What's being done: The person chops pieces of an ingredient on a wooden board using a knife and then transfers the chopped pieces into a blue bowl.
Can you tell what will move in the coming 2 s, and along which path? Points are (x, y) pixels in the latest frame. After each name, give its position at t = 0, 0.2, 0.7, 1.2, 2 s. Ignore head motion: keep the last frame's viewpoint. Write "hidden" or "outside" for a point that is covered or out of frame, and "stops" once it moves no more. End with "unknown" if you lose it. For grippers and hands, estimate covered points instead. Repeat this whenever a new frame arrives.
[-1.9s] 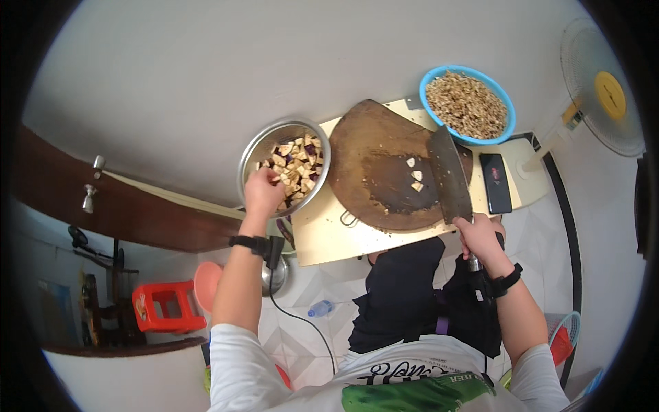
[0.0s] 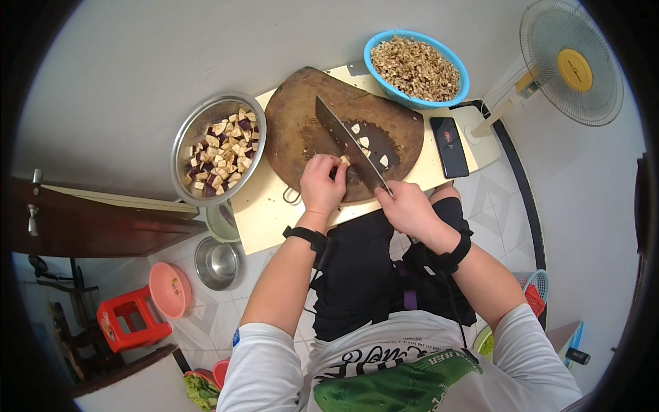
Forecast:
steel cleaver: hidden (355, 152) (361, 161) (342, 134) (352, 135)

